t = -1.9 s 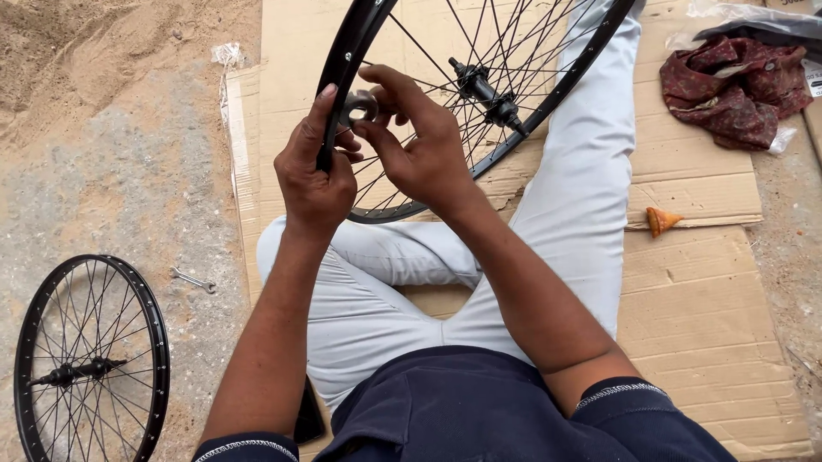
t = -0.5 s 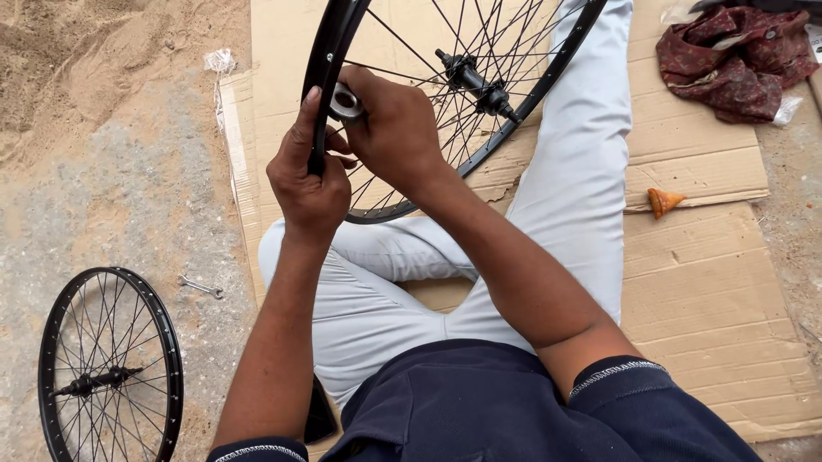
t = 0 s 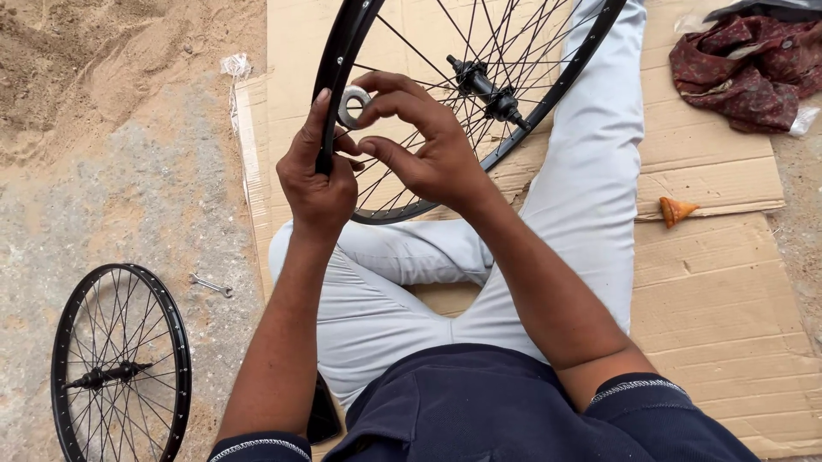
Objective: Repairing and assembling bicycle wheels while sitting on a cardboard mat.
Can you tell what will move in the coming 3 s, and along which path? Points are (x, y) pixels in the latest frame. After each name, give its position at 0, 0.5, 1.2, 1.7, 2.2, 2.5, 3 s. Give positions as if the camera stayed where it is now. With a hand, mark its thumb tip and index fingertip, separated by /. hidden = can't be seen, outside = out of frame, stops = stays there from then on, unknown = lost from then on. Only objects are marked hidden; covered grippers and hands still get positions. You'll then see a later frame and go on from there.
black spoked bicycle wheel: (484, 87) (486, 90) (469, 98) (477, 100) (451, 103) stops
round metal spoke wrench: (353, 107) (371, 100) (323, 123) (330, 127) (311, 128) (312, 109) (308, 113)
left hand: (334, 155)/(327, 96) (346, 146)/(335, 89) (318, 166)/(300, 118) (322, 166)/(301, 119) (304, 169)/(280, 116) (303, 159)/(282, 114) (304, 159)/(285, 112)
right hand: (356, 145)/(355, 91) (366, 132)/(371, 92) (336, 134)/(318, 108) (317, 144)/(313, 99) (319, 151)/(311, 105) (312, 143)/(303, 94) (316, 126)/(300, 96)

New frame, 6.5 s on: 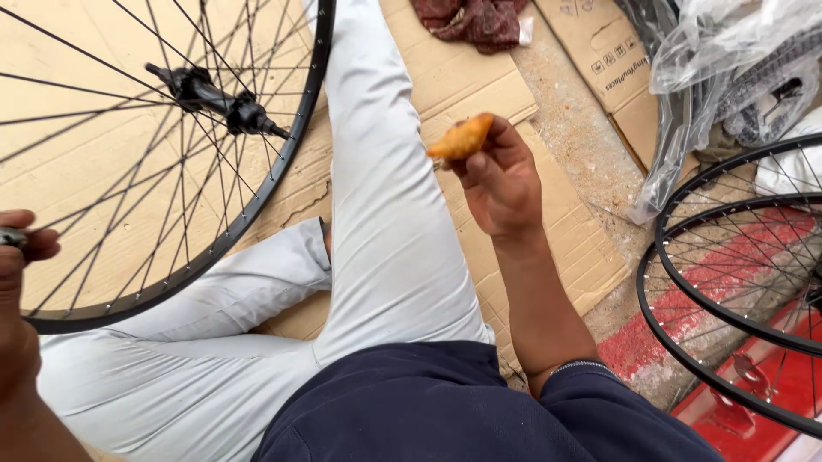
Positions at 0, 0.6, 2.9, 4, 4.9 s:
black spoked bicycle wheel: (209, 99) (229, 130) (212, 124) (156, 167) (218, 142)
round metal spoke wrench: (12, 239) (55, 275) (13, 256) outside (74, 237)
golden fried samosa: (462, 139) hidden (455, 155) (475, 165) (475, 165)
left hand: (8, 248)/(31, 243) (82, 274)/(58, 275) (16, 279)/(34, 267) outside outside
right hand: (476, 156)/(475, 121) (595, 429)/(620, 451) (475, 137)/(466, 126) (4, 243)/outside (65, 260)/(37, 206)

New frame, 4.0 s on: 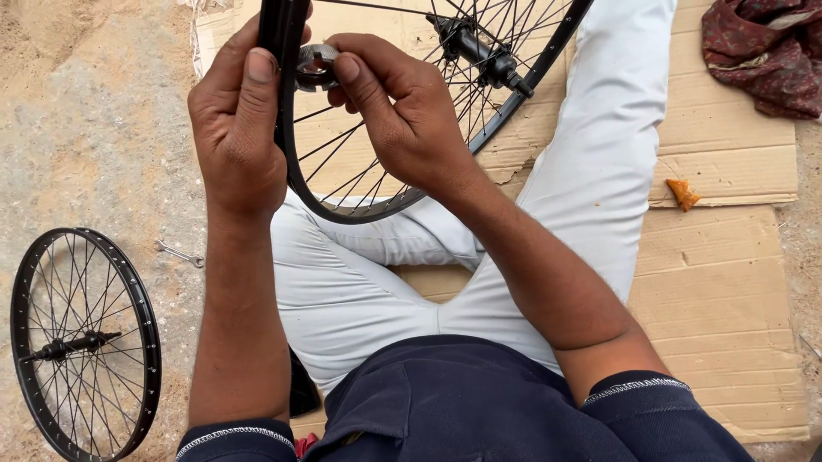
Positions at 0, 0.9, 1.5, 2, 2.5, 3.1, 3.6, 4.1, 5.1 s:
black spoked bicycle wheel: (473, 51) (544, 49) (539, 44) (543, 52) (500, 58) (485, 63) (485, 64) (484, 60) (467, 52)
round metal spoke wrench: (316, 67) (363, 87) (381, 92) (380, 98) (348, 96) (322, 105) (321, 115) (322, 103) (297, 78)
left hand: (256, 60)/(280, 19) (327, 50)/outside (338, 62)/(346, 7) (348, 60)/(357, 10) (300, 68)/(313, 25) (267, 90)/(269, 41) (272, 91)/(275, 44) (270, 89)/(272, 41) (285, 134)/(277, 87)
right hand: (341, 68)/(316, 53) (348, 104)/(354, 46) (372, 125)/(381, 43) (358, 105)/(367, 67) (354, 122)/(359, 60) (324, 144)/(331, 82) (309, 128)/(303, 63) (322, 148)/(331, 105) (313, 63)/(286, 62)

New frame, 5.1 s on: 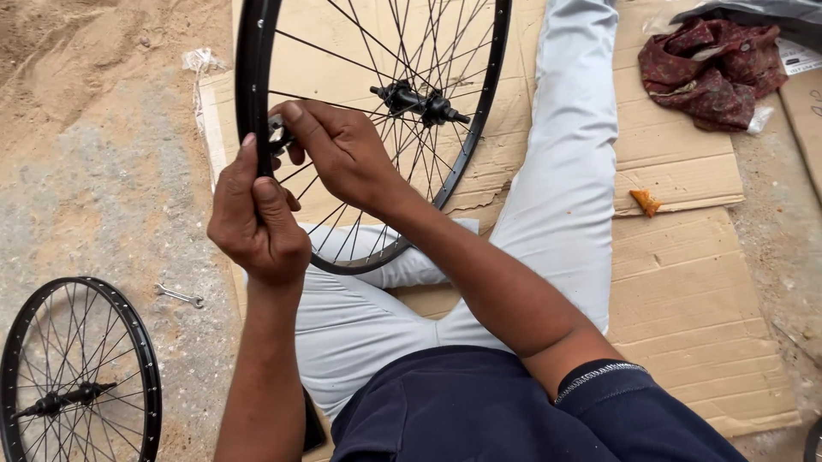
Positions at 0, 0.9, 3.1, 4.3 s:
black spoked bicycle wheel: (411, 101) (406, 129) (415, 78) (451, 141)
round metal spoke wrench: (277, 132) (329, 154) hidden (326, 194)
golden fried samosa: (645, 201) (645, 201) (690, 205) hidden
left hand: (266, 176)/(258, 139) (284, 174)/(233, 132) (287, 176)/(288, 169) (314, 201)/(310, 189)
right hand: (290, 119)/(268, 120) (312, 161)/(302, 149) (687, 214)/(732, 209) outside

